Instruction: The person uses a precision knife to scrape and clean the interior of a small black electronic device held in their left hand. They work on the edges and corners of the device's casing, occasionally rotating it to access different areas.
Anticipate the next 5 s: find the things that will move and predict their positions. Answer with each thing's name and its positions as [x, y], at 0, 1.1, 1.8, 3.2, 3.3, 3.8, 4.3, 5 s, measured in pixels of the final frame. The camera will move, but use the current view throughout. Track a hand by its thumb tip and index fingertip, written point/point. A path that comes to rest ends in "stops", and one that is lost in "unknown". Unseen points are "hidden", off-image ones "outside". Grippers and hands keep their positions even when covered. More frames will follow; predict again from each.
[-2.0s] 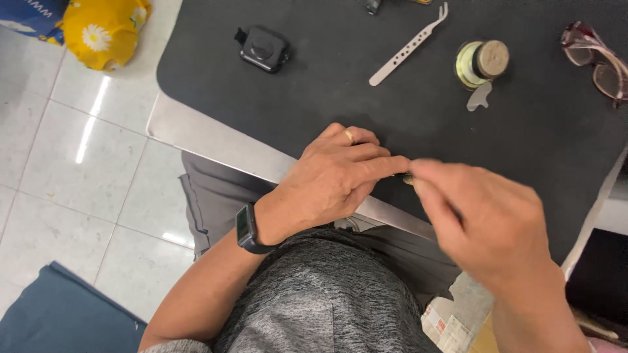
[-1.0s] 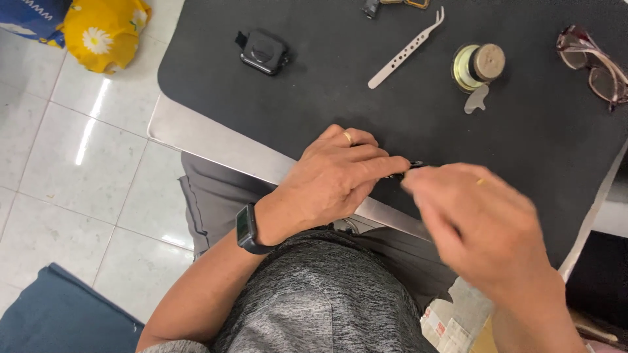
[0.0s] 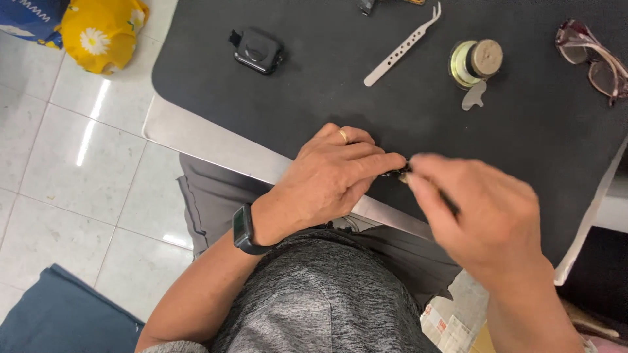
gold precision screwdriver: [410, 179] hidden hidden [437, 178] [409, 179] [441, 178] [429, 181] hidden
right hand: [418, 171]/[418, 166] [418, 179]/[406, 177] [421, 181]/[406, 177] [418, 161]/[424, 158] [419, 173]/[413, 164] [415, 160]/[426, 157] [414, 169]/[417, 163] [412, 175]/[425, 163]

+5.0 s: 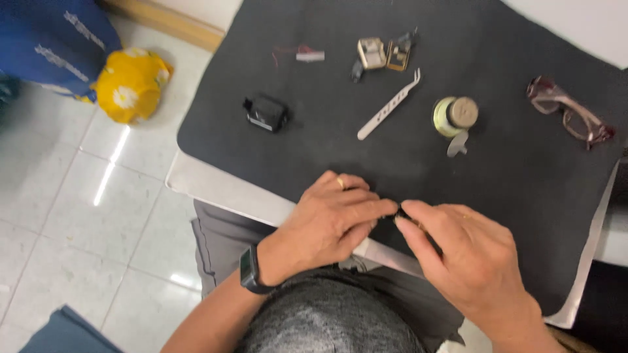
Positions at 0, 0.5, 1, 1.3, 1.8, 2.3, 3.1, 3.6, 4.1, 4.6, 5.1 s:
open black smartwatch casing: [394, 212] [401, 214] [415, 187] [417, 186] [412, 193] [415, 195] [412, 192] [409, 185] [401, 178] [402, 183] [406, 179]
gold precision screwdriver: hidden hidden [481, 216] [484, 215] [474, 221] [468, 229] [458, 222] [475, 226] [512, 218] [501, 214] [501, 214]
left hand: [377, 213]/[397, 205] [388, 215]/[402, 208] [399, 187]/[406, 179] [398, 194]/[411, 185] [394, 195]/[405, 184] [393, 197]/[409, 189] [394, 195]/[407, 185] [391, 179]/[404, 165] [381, 169]/[391, 159] [392, 201]/[392, 169] [401, 196]/[394, 170]
right hand: [401, 217]/[411, 207] [412, 229]/[416, 213] [495, 208]/[503, 194] [499, 207]/[516, 194] [482, 214]/[513, 208] [475, 217]/[498, 214] [464, 207]/[480, 207] [483, 210]/[503, 205] [527, 210]/[554, 196] [504, 211]/[548, 191] [501, 213]/[551, 192]

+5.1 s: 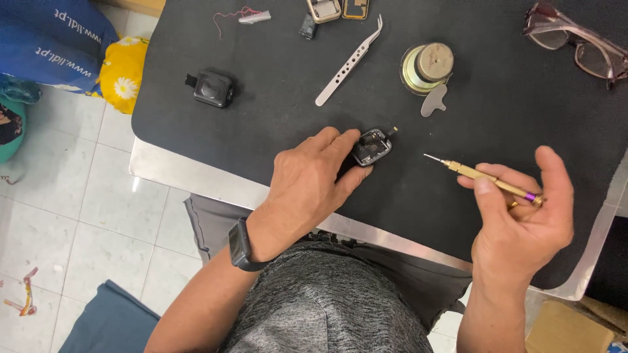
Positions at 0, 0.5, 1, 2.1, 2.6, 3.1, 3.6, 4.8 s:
gold precision screwdriver: [484, 178] [424, 161] [409, 168] [427, 155] [426, 155] [423, 132] [417, 113] [410, 117]
left hand: [366, 166]/[357, 138] [370, 164]/[360, 139] [368, 163]/[358, 139] [365, 168]/[366, 160] [366, 168]/[366, 161] [365, 167]/[366, 165] [365, 168]/[367, 165] [364, 166]/[364, 169]
right hand: [484, 177]/[542, 149] [425, 149]/[451, 133] [416, 165]/[423, 154] [432, 140]/[446, 125] [430, 139]/[445, 122] [411, 107]/[415, 103] [401, 106]/[391, 84] [394, 107]/[387, 93]

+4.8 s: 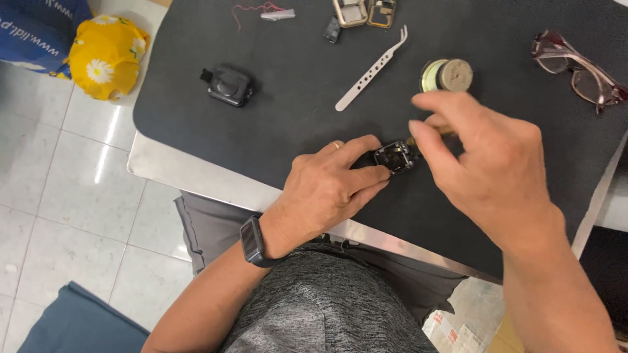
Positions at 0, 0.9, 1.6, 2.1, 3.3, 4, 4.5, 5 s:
open black smartwatch casing: [394, 158] [394, 158] [393, 158] [392, 158] [392, 159] [399, 162] [413, 159] [455, 136]
gold precision screwdriver: [440, 130] [441, 129] [440, 132] [444, 133] [443, 137] [556, 167] [544, 188] [515, 181]
left hand: [384, 174]/[384, 177] [383, 176]/[384, 175] [382, 176]/[384, 176] [382, 177]/[384, 174] [382, 178]/[384, 173] [387, 176]/[386, 174] [397, 174]/[398, 169] [383, 150]/[399, 112]
right hand: [423, 119]/[420, 105] [431, 123]/[418, 95] [427, 129]/[423, 101] [424, 128]/[426, 107] [422, 133]/[425, 108] [556, 166]/[570, 157] [544, 194]/[559, 183] [528, 194]/[536, 181]

